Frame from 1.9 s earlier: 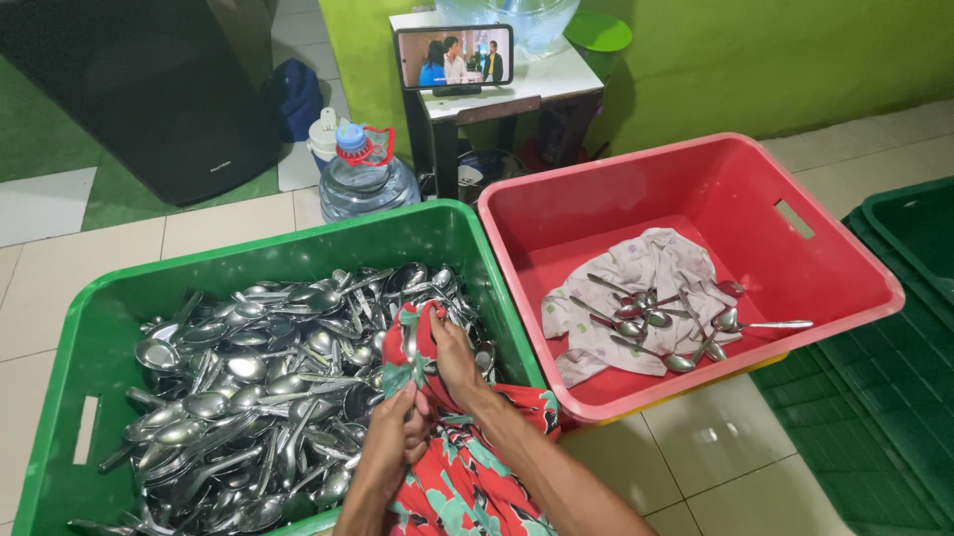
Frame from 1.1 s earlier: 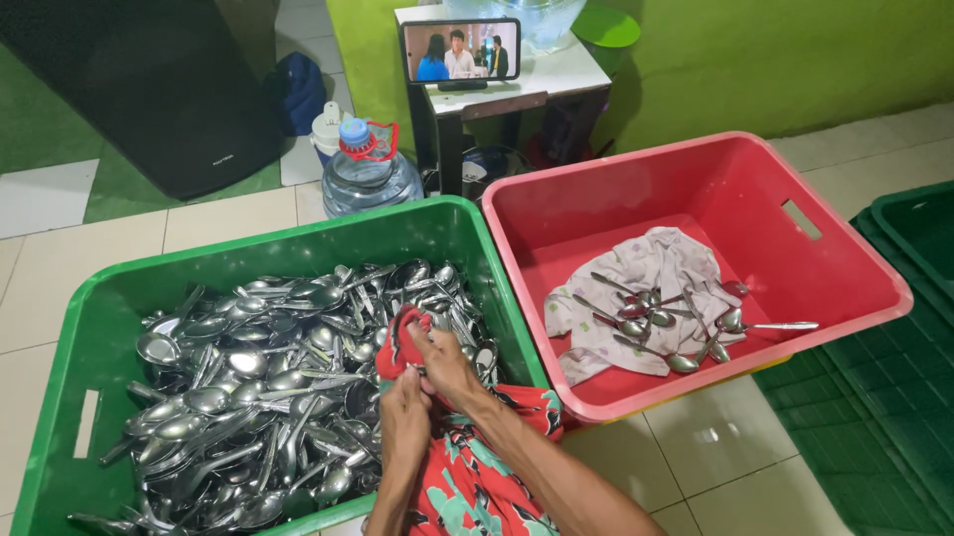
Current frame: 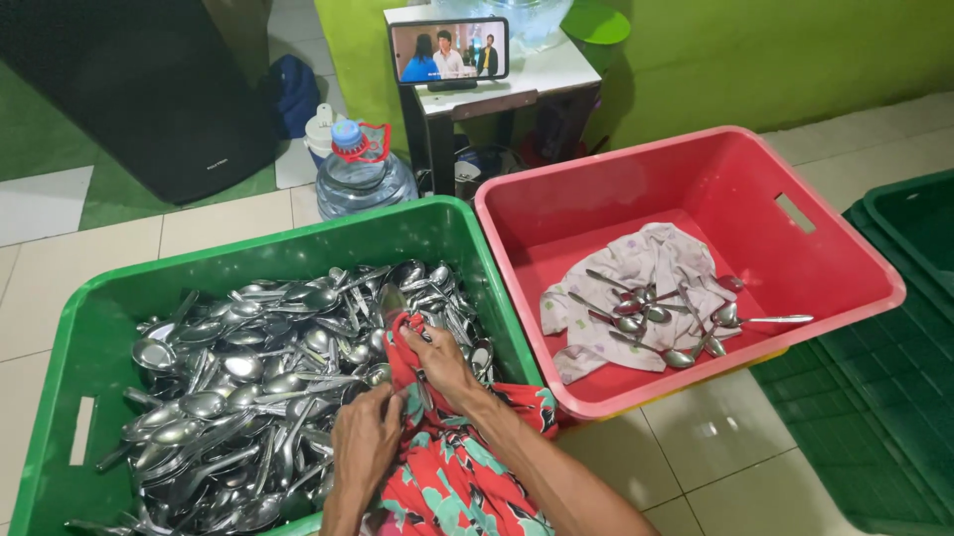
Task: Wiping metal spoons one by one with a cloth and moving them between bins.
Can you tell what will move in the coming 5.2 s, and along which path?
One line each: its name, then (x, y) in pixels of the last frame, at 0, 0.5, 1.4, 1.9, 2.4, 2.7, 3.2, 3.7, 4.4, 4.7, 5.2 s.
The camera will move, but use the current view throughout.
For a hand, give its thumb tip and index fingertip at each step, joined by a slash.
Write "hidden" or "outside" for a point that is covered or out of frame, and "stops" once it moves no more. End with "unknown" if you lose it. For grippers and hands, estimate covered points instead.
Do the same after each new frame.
metal spoon: (402, 335) (348, 344) (388, 365) (376, 369) (386, 377) (388, 373) (388, 379) (384, 376) (363, 361) (335, 384) (367, 379)
left hand: (400, 396)/(397, 413) (333, 335)/(361, 334) (373, 369)/(391, 387) (360, 394)/(378, 386) (380, 402)/(391, 392) (380, 401)/(381, 381) (398, 392)/(397, 392) (396, 390)/(396, 395) (339, 338)/(367, 332) (300, 337)/(334, 335) (338, 339)/(363, 340)
right hand: (404, 335)/(409, 333) (376, 380)/(392, 400) (392, 350)/(388, 335) (412, 324)/(409, 316) (411, 329)/(406, 324) (409, 326)/(409, 323) (392, 353)/(399, 341) (385, 365)/(392, 359) (370, 385)/(386, 393) (390, 350)/(385, 370) (372, 383)/(370, 383)

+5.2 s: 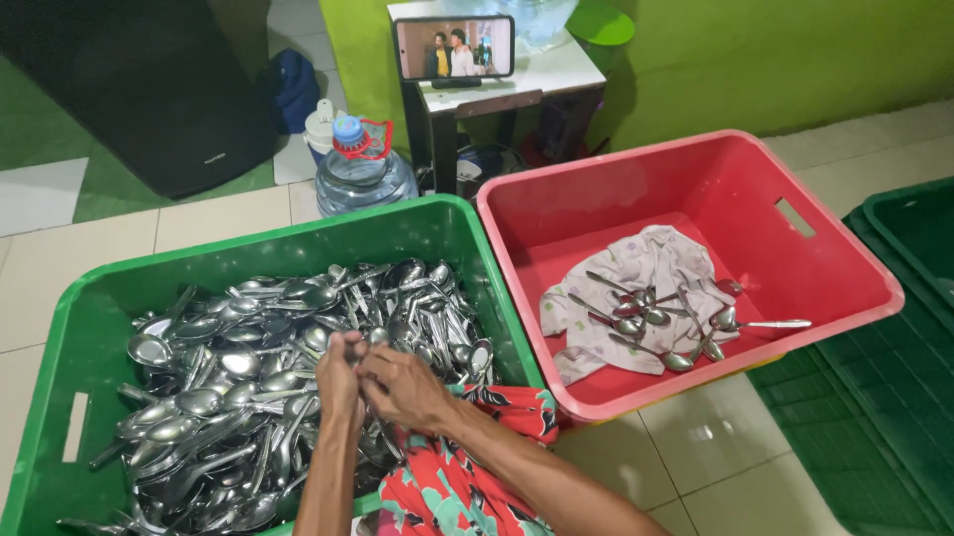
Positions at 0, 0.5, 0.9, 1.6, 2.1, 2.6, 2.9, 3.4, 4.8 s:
red floral cloth: (450, 473) (448, 465) (452, 462) (451, 466) (448, 459) stops
metal spoon: (362, 375) (349, 364) (331, 372) (347, 350) (377, 358) (382, 362) (391, 352) (374, 342) (588, 304)
left hand: (333, 334)/(358, 336) (332, 330)/(345, 328) (305, 344)/(314, 340) (337, 342)/(347, 348) (373, 362)/(388, 372) (379, 373)/(386, 376) (386, 366)/(398, 384) (376, 354)/(394, 377) (363, 325)/(366, 319)
right hand: (367, 379)/(365, 379) (366, 376)/(370, 361) (367, 390)/(387, 391) (377, 379)/(378, 383) (399, 321)/(394, 295) (398, 329)/(400, 329) (420, 315)/(410, 320) (383, 346)/(377, 347) (397, 338)/(387, 313)

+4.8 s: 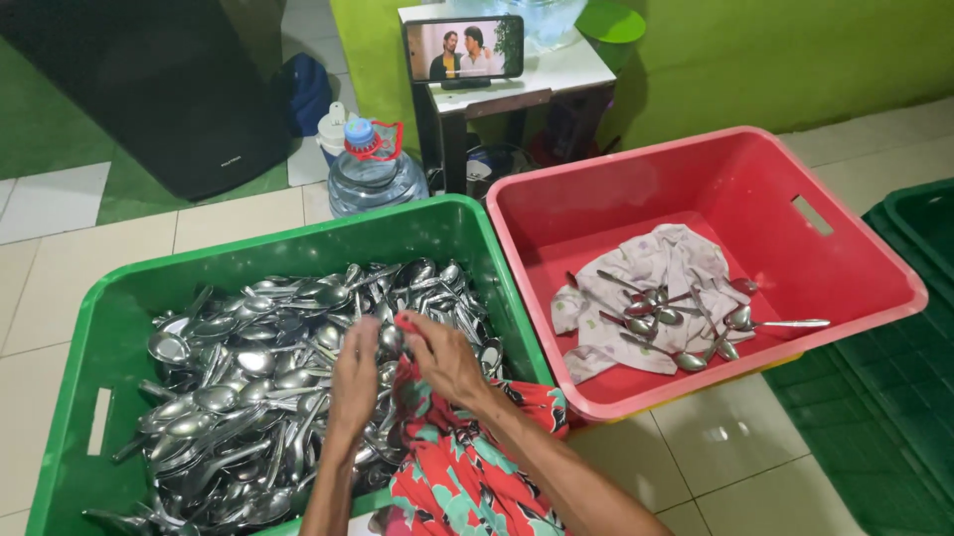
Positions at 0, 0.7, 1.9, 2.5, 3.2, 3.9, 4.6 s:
red floral cloth: (462, 459) (455, 418) (456, 431) (462, 444) (456, 439) (456, 433) (462, 449)
left hand: (376, 328)/(378, 321) (363, 337)/(384, 339) (382, 349)/(372, 335) (398, 366)/(409, 376) (379, 362)/(401, 370) (390, 352)/(385, 346) (308, 343)/(313, 337)
right hand: (409, 341)/(399, 315) (441, 331)/(434, 334) (427, 350)/(441, 360) (424, 348)/(422, 324) (429, 342)/(423, 342) (432, 318)/(412, 328) (437, 328)/(438, 336)

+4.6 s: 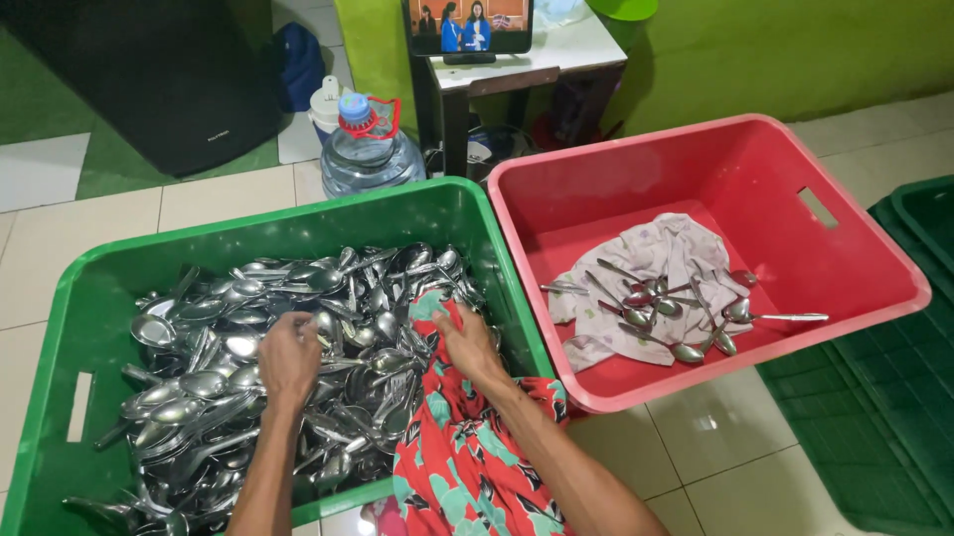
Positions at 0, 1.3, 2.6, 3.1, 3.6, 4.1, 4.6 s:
small bunch of metal spoons: hidden (368, 350) (343, 370) (374, 319) (341, 329) (315, 311) (343, 313)
left hand: (310, 327)/(315, 321) (379, 353)/(375, 354) (327, 374)/(324, 377) (379, 321)/(376, 322) (337, 312)/(333, 312) (300, 291)/(293, 284) (342, 328)/(364, 326)
right hand: (442, 316)/(443, 325) (407, 333)/(398, 312) (489, 293)/(482, 296) (402, 330)/(392, 324) (379, 362)/(394, 369) (391, 362)/(405, 378) (420, 333)/(402, 326)

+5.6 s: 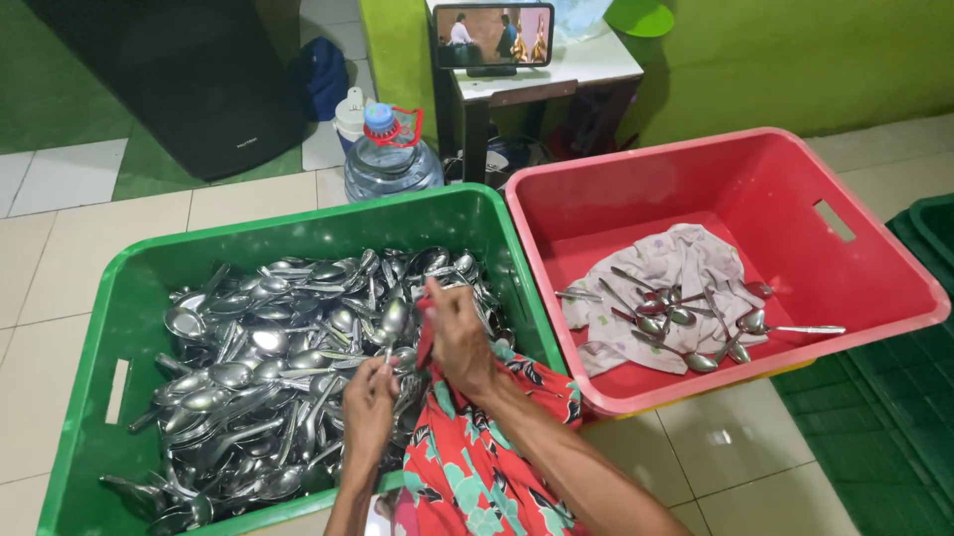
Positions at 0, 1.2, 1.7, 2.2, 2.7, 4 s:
small bunch of metal spoons: (392, 339) (407, 339) (412, 331) (416, 336) (412, 329) (397, 322)
left hand: (388, 370)/(400, 361) (392, 369)/(402, 372) (400, 370)/(401, 354) (406, 372)/(412, 368) (426, 354)/(428, 358) (378, 303)/(399, 330)
right hand: (427, 311)/(421, 282) (462, 293)/(452, 295) (433, 303)/(429, 294) (445, 297)/(453, 285) (420, 326)/(411, 321) (395, 348)/(394, 353)

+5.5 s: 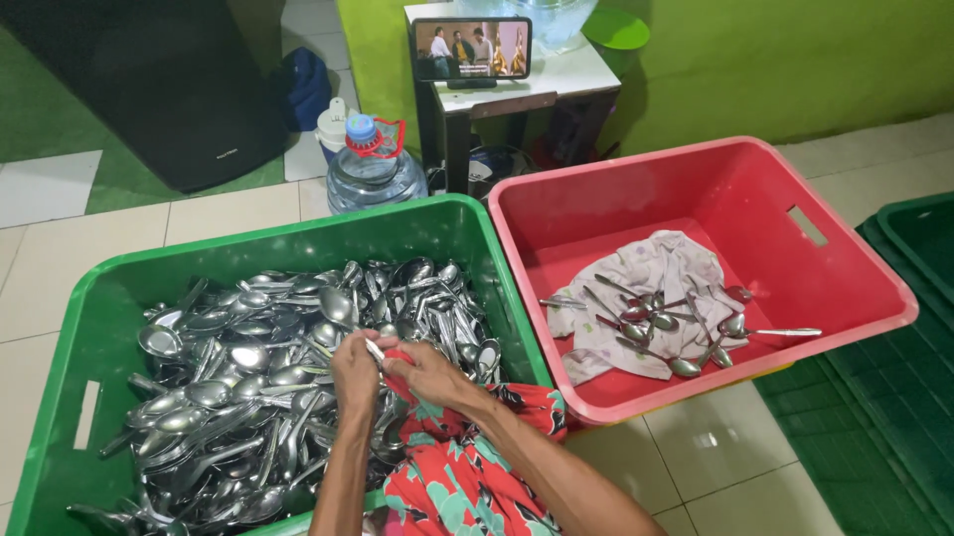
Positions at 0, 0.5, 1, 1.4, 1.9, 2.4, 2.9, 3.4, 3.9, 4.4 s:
red floral cloth: (458, 465) (456, 457) (461, 443) (462, 453) (459, 444) (456, 436) (458, 437) (457, 433) (455, 443) (460, 457)
small bunch of metal spoons: (361, 337) (393, 332) (399, 342) (386, 352) (413, 345) (406, 339) (384, 331) (394, 321) (395, 320) (347, 332)
left hand: (358, 341)/(377, 335) (379, 356)/(398, 366) (381, 368)/(402, 374) (386, 364)/(394, 361) (395, 368)/(404, 377) (392, 364)/(397, 359) (382, 359)/(384, 348) (394, 355)/(402, 359) (387, 354)/(386, 390) (310, 312)/(333, 309)
right hand: (384, 366)/(390, 379) (403, 337)/(395, 323) (429, 306)/(430, 302) (389, 340)/(390, 335) (444, 294)/(440, 295) (447, 297)/(446, 295) (425, 307)/(422, 292) (447, 295)/(442, 289) (401, 331)/(392, 323) (372, 371)/(383, 383)

